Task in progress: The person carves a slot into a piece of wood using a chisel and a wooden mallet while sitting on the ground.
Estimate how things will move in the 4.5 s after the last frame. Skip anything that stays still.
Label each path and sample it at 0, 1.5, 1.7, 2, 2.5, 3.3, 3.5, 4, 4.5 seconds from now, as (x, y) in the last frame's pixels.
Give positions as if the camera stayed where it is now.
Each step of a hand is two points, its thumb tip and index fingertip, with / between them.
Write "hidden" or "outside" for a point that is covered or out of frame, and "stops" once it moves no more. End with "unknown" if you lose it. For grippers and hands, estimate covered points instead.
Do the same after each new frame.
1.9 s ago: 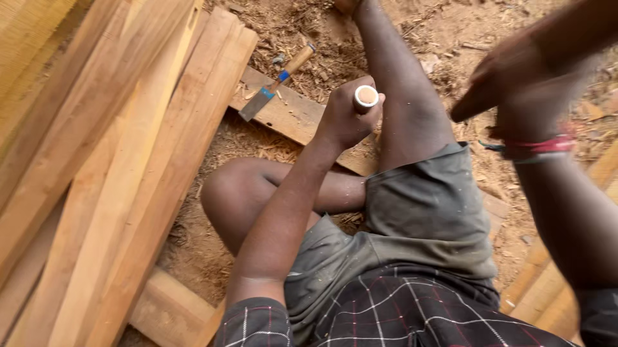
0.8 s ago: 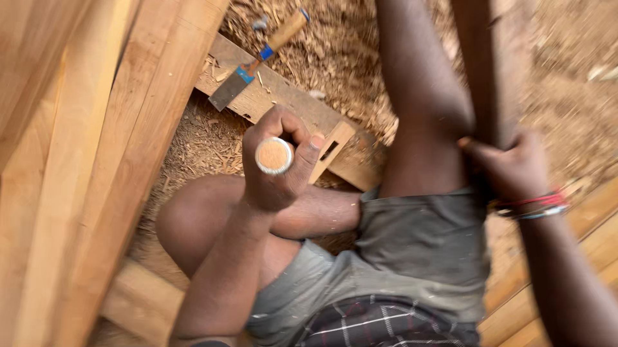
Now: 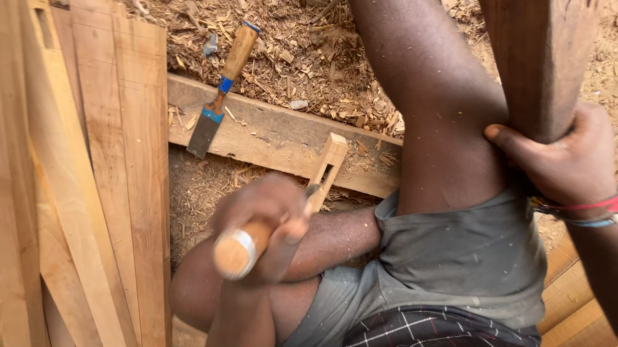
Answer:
wooden mallet: (536, 63) outside (377, 137) outside outside (406, 87) (484, 67) (486, 77) (484, 74)
narrow chisel with metal-ringed wooden handle: (256, 236) (332, 149) (338, 152) (350, 158) (332, 188) (311, 202) (306, 294) (242, 272) (274, 214)
left hand: (303, 212)/(285, 223) (356, 151)/(347, 163) (368, 143)/(357, 154) (363, 159)/(356, 162) (356, 181)/(335, 186) (336, 184)/(318, 196) (339, 253)/(320, 265) (285, 240)/(267, 249) (319, 181)/(301, 200)
right hand: (495, 132)/(514, 118) (552, 191)/(571, 187) (535, 142)/(574, 150) outside (497, 175)/(532, 182) (455, 170)/(484, 148) (471, 151)/(487, 153) (485, 170)/(501, 166) (470, 155)/(484, 156)

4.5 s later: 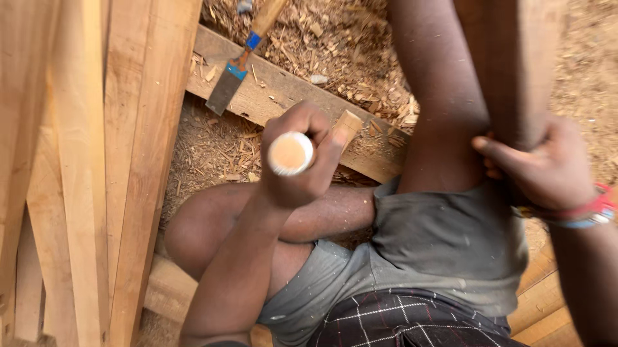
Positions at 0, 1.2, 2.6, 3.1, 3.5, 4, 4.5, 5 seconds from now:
wooden mallet: (510, 67) (527, 95) (502, 92) (359, 151) (437, 58) (481, 32) (454, 31) (453, 24)
narrow chisel with metal-ringed wooden handle: (293, 154) (345, 152) (262, 190) (270, 180) (275, 173) (314, 197) (298, 206) (319, 221)
left hand: (342, 129)/(322, 145) (372, 154)/(355, 153) (307, 167)/(286, 176) (354, 152)/(343, 150) (312, 166)/(299, 162) (356, 198)/(341, 191) (335, 190)/(328, 197) (359, 198)/(348, 207)
right hand: (482, 145)/(495, 148) (495, 154)/(529, 145) (476, 143)/(482, 140) (479, 153)/(497, 150) (449, 155)/(477, 121) (465, 139)/(479, 136) (461, 140)/(486, 115) (458, 139)/(482, 113)

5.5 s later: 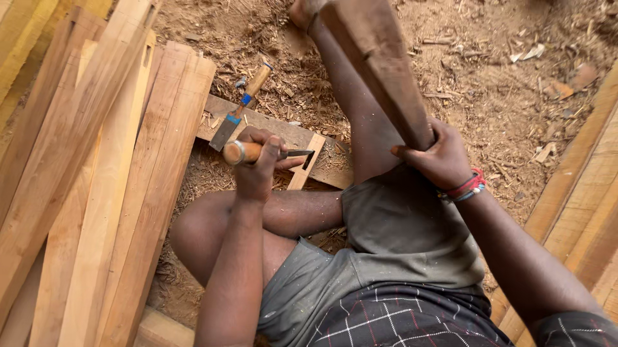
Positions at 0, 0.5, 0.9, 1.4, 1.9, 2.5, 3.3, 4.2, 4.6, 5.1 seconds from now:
wooden mallet: (381, 72) (586, 51) (490, 7) (332, 115) (395, 90) (401, 86) (314, 164) outside (298, 88) (299, 134)
narrow chisel with metal-ringed wooden handle: (259, 152) (289, 153) (305, 123) (319, 145) (258, 147) (265, 158) hidden (295, 142) (298, 135) (295, 133)
left hand: (275, 138)/(270, 143) (318, 146)/(309, 152) (334, 132)/(329, 132) (335, 142)/(329, 136) (281, 134)/(273, 141) (291, 147)/(286, 154) (326, 160)/(322, 156) (315, 133)/(305, 140) (309, 114)/(309, 120) (301, 113)/(301, 107)
right hand: (395, 150)/(406, 133) (423, 102)/(438, 118) (439, 80)/(459, 70) (404, 110)/(417, 105) (399, 148)/(407, 149) (403, 139)/(408, 143) (392, 121)/(400, 119) (424, 66)/(450, 71) (378, 123)/(394, 102) (390, 108)/(393, 80)

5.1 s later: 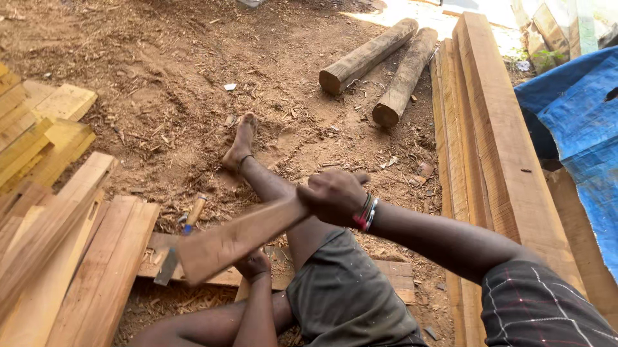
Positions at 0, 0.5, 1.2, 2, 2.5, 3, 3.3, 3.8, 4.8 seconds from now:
wooden mallet: (241, 236) (256, 120) (222, 233) (254, 140) (233, 195) (237, 233) (328, 138) (322, 122) (287, 212)
narrow chisel with metal-ringed wooden handle: (238, 245) (235, 244) (215, 221) (239, 246) (233, 252) (232, 260) (230, 252) (234, 249) (240, 262)
left hand: (242, 227)/(241, 224) (235, 228)/(243, 232) (226, 225)/(233, 233) (244, 233)/(248, 235) (234, 239)/(239, 238) (230, 247)/(232, 245) (230, 249)/(230, 238) (233, 245)/(237, 235) (251, 250)/(243, 257)
right hand: (302, 204)/(297, 187) (281, 186)/(288, 181) (277, 200)/(276, 195) (298, 200)/(307, 183) (296, 218)/(302, 206) (294, 221)/(298, 219) (292, 202)/(296, 204) (290, 206)/(300, 206) (302, 250)/(309, 250)

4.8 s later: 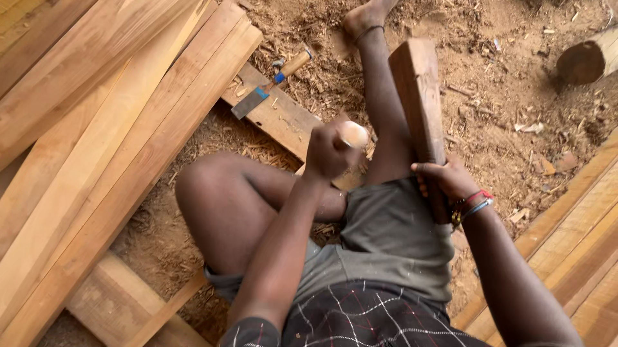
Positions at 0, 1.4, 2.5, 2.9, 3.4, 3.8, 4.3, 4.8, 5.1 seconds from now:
wooden mallet: (422, 111) (405, 115) hidden hidden (438, 74) (468, 124) (475, 96) (388, 111) (485, 146)
narrow chisel with metal-ringed wooden handle: (350, 138) (288, 92) (330, 114) (342, 105) (350, 103) (347, 109) (346, 116) (346, 130) (347, 134)
left hand: (370, 132)/(354, 135) (293, 57)/(291, 66) (344, 120)/(343, 119) (354, 112)/(349, 112) (367, 114)/(363, 111) (364, 121)/(359, 116) (366, 127)/(357, 121) (365, 137)/(349, 139) (365, 138)/(346, 138)

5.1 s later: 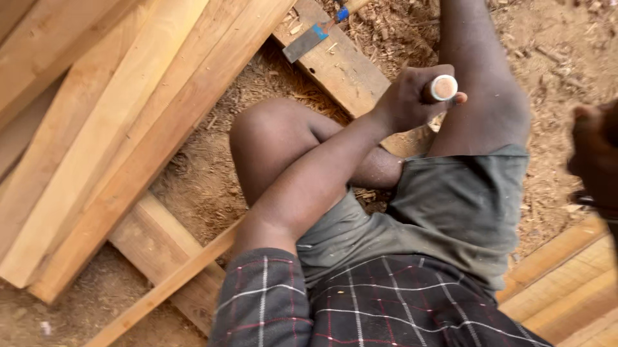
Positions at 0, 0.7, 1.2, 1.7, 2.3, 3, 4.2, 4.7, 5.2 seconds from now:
wooden mallet: (610, 125) (545, 49) (541, 99) (549, 84) outside (493, 90) hidden (551, 63) (566, 85)
narrow chisel with metal-ringed wooden handle: (436, 91) (399, 22) (424, 29) (442, 81) (444, 91) (415, 104) (459, 96) (404, 16) (424, 22)
left hand: (461, 99)/(434, 96) (440, 20)/(420, 31) (460, 30)/(449, 41) (479, 105)/(454, 91) (471, 106)/(453, 97) (448, 114)/(441, 111) (485, 107)/(462, 101) (454, 12)/(427, 31) (460, 22)/(442, 37)
right hand: (563, 123)/(577, 136) (516, 123)/(525, 125) (512, 129)/(520, 139) (509, 145)/(525, 134) outside (558, 141)/(593, 140) unknown

